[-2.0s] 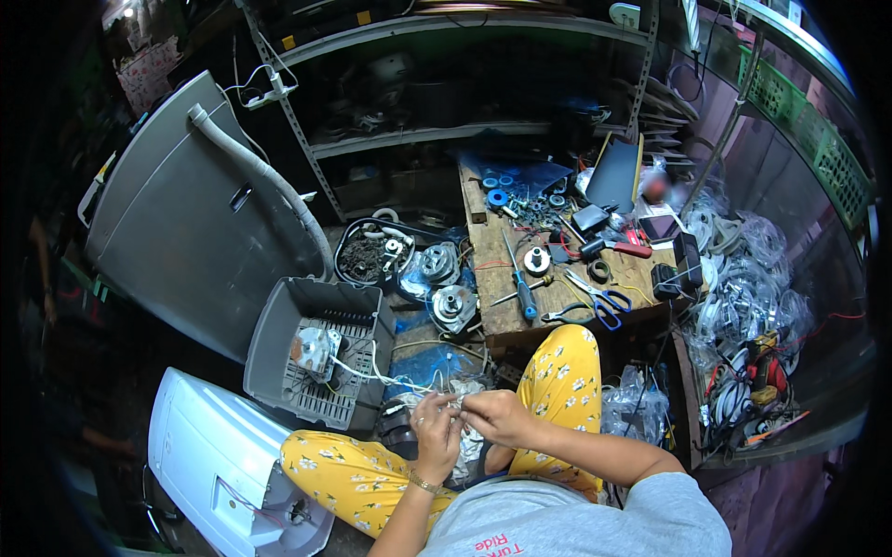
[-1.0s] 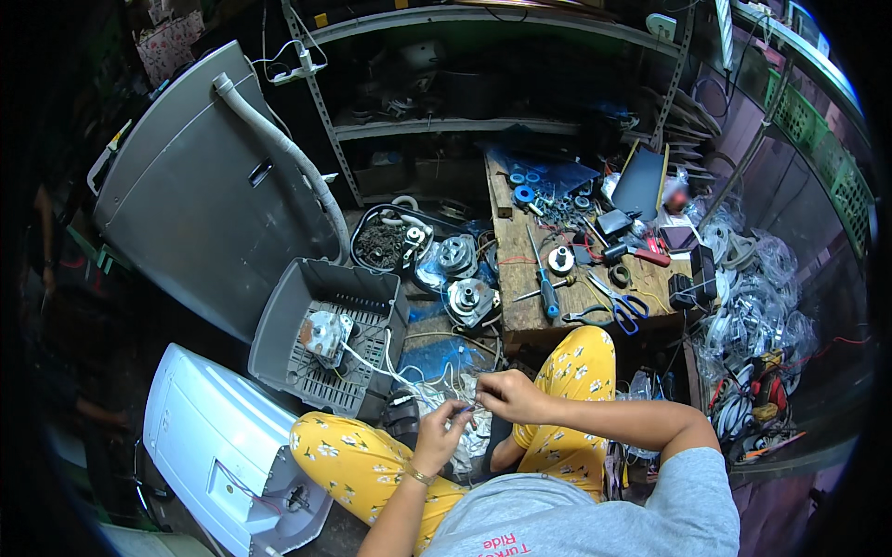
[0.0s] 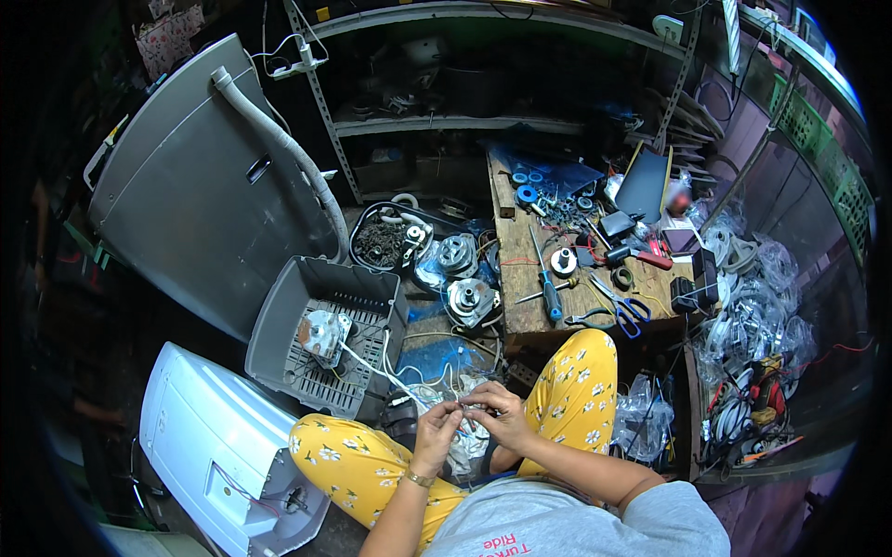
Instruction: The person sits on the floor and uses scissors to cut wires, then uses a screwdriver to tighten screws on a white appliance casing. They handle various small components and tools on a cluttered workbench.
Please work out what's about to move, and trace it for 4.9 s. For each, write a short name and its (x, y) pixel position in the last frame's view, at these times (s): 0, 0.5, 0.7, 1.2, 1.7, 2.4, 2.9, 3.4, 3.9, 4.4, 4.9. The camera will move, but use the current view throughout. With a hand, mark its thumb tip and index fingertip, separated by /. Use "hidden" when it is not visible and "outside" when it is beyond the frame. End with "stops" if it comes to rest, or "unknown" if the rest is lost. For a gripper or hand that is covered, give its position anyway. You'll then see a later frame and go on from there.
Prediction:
black electrical tape roll: (622, 278) (622, 278) (622, 278) (622, 278) (622, 278) (623, 272) (545, 333) (456, 376) (457, 382) (479, 372) (465, 376)
white motor wires: (413, 393) (413, 392) (415, 390) (414, 381) (417, 384) (402, 368) stops
left hand: (461, 411)/(465, 409) (464, 415)/(465, 414) (462, 413)/(463, 416) (430, 395)/(434, 399) (450, 407)/(449, 410) (445, 388)/(431, 379) (462, 378)/(458, 367) (444, 383)/(441, 376) (443, 386)/(441, 383) (430, 375)/(426, 370) (450, 385)/(445, 384)
right hand: (467, 413)/(465, 400) (471, 414)/(470, 406) (470, 408)/(470, 402) (457, 434)/(457, 427) (633, 233)/(632, 231) (618, 283)/(624, 264) (526, 349)/(541, 329) (455, 392)/(461, 370) (452, 397)/(453, 374) (470, 379)/(476, 351) (457, 385)/(456, 366)

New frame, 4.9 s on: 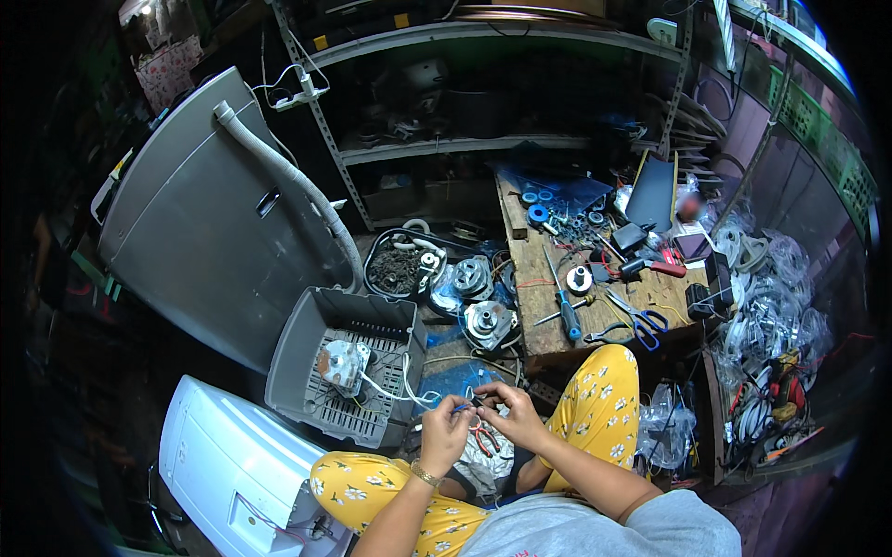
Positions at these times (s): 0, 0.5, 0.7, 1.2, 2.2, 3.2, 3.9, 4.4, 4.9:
black electrical tape roll: (488, 402) (484, 407) (480, 406) (482, 404) (476, 412) (478, 411) (480, 380) (488, 411) (488, 383)
left hand: (472, 410)/(468, 410) (456, 403)/(452, 404) (457, 404)/(453, 405) (465, 407)/(458, 402) (466, 405)/(461, 403) (455, 404)/(455, 395) (475, 413)/(474, 408) (468, 412)/(469, 404) (480, 411)/(479, 406)
right hand: (479, 410)/(478, 392) (477, 407)/(474, 401) (470, 406)/(469, 399) (471, 401)/(471, 399) (474, 401)/(477, 397) (473, 425)/(476, 398) (486, 393)/(474, 377) (483, 416)/(485, 398) (492, 388)/(481, 377)

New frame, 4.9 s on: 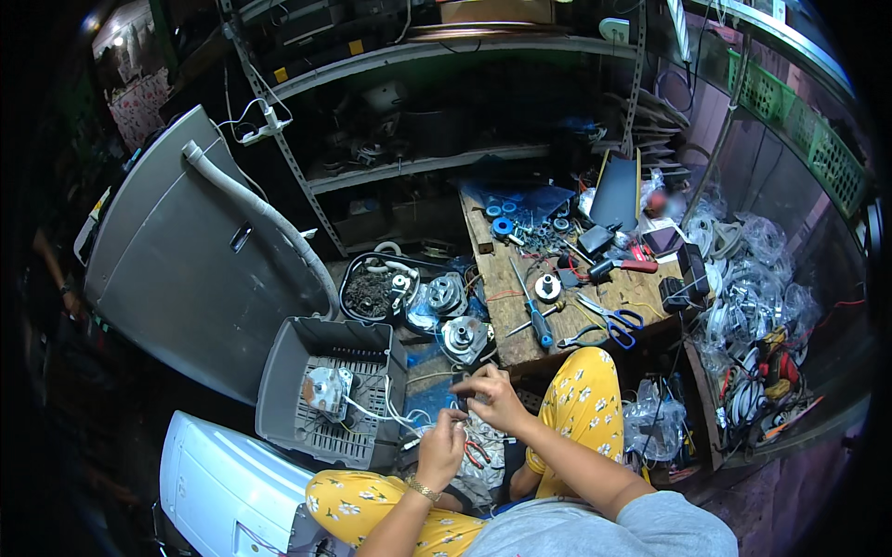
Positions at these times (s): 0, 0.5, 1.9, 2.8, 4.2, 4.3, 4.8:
black electrical tape roll: (466, 397) (461, 424) (474, 428) (474, 437) (479, 436) (473, 414) (477, 439)
left hand: (460, 425)/(459, 420) (439, 418)/(434, 409) (456, 430)/(459, 423) (448, 420)/(447, 412) (451, 421)/(450, 416) (456, 427)/(457, 423) (446, 417)/(444, 412)
right hand: (470, 402)/(458, 392) (468, 439)/(467, 416) (472, 431)/(468, 418) (495, 448)/(485, 430) (507, 445)/(492, 423) (504, 428)/(487, 406) (503, 450)/(488, 423)

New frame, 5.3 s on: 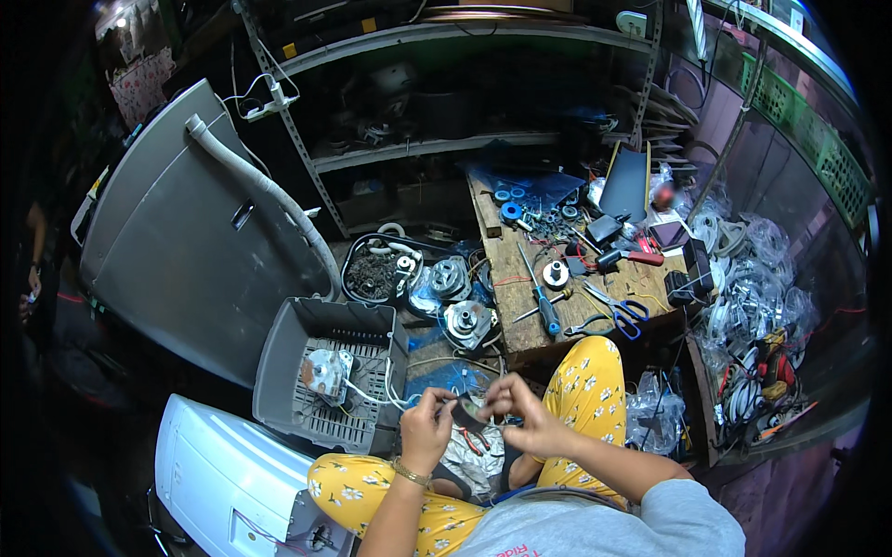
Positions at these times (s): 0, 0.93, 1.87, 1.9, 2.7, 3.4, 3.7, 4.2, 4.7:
black electrical tape roll: (471, 412) (480, 408) (479, 438) (479, 437) (483, 449) (479, 441) (496, 443) (492, 443) (501, 444)
white motor wires: (403, 402) (405, 408) (422, 403) (423, 404) (414, 413) stops
left hand: (452, 403)/(451, 398) (462, 411)/(463, 411) (486, 445)/(465, 436) (483, 446)/(463, 437) (470, 427)/(467, 429) (471, 454)/(441, 426) (480, 427)/(481, 420) (481, 432)/(481, 425) (490, 427)/(488, 432)
right hand: (504, 430)/(490, 396) (475, 418)/(479, 404) (483, 419)/(486, 424) (484, 420)/(487, 424) (492, 452)/(482, 447) (498, 448)/(499, 444) (493, 444)/(499, 435) (494, 438)/(487, 428) (488, 450)/(498, 434)

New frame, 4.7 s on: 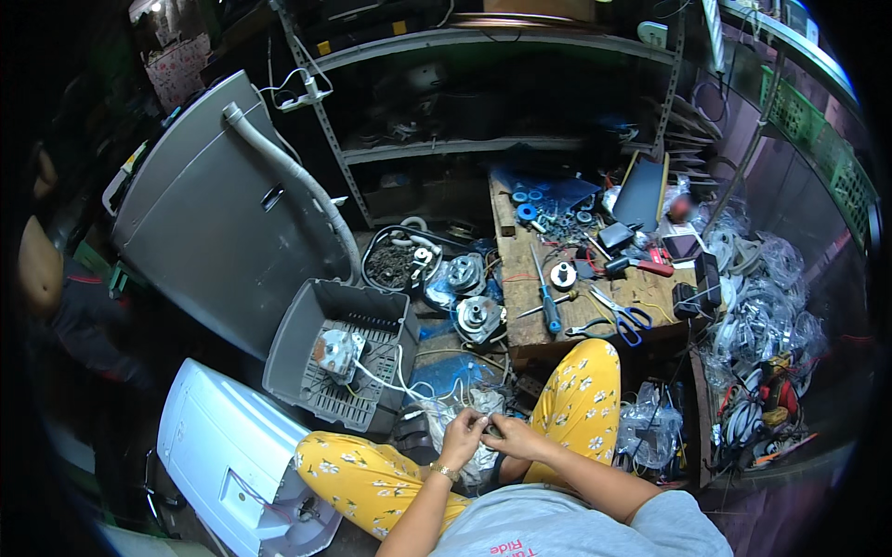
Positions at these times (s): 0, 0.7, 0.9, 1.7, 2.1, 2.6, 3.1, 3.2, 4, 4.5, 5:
black electrical tape roll: (491, 432) hidden hidden (617, 294) stops
white motor wires: (418, 395) (416, 388) (430, 378) (416, 390) (412, 393) (417, 395) (412, 400) (413, 398) (420, 396) (423, 392) (415, 388)
left hand: (486, 416)/(483, 421) (464, 386)/(456, 394) (482, 377)/(467, 379) (476, 422)/(465, 405) (466, 433)/(463, 430) (461, 445)/(460, 442) (468, 452)/(465, 447) (472, 450)/(469, 443) (495, 442)/(489, 439) (482, 434)/(484, 430) (555, 294)/(551, 270)
right hand: (480, 439)/(493, 425) (485, 411)/(486, 395) (615, 298)/(624, 280) (477, 402)/(484, 418) (470, 421)/(477, 435) (471, 432)/(474, 447) (476, 453)/(481, 446) (483, 452)/(487, 445) (506, 439)/(493, 435) (645, 261)/(647, 260) (619, 235)/(646, 245)

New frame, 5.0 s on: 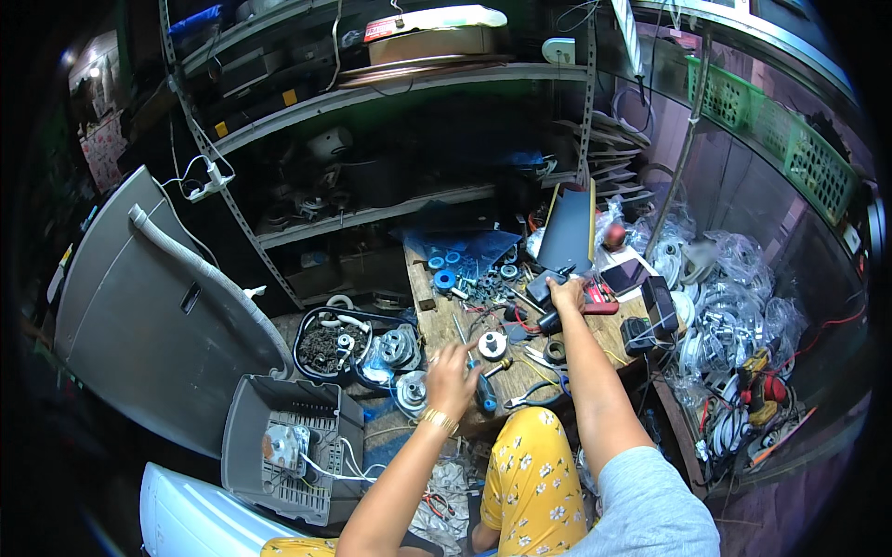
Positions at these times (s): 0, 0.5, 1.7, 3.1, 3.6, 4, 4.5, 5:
round metal shaft coupling: (492, 345) (457, 372) (409, 489) (386, 484) (387, 485) (402, 507) (340, 497) (180, 459)
small dark oil can: (545, 287) (561, 293) (431, 455) (541, 282) stops
left hand: (483, 369)/(473, 345) (440, 374)/(447, 361) (399, 501)/(409, 483) (366, 488)/(381, 478) (373, 491)/(380, 484) (396, 510)/(393, 492) (322, 492)/(336, 487) (176, 466)/(180, 462)
right hand: (548, 280)/(581, 282) (563, 287)/(574, 283) (444, 491)/(416, 488) (538, 282)/(553, 268) (485, 397)/(481, 382) (420, 527)/(404, 489) (355, 517)/(344, 473) (280, 449)/(286, 440)

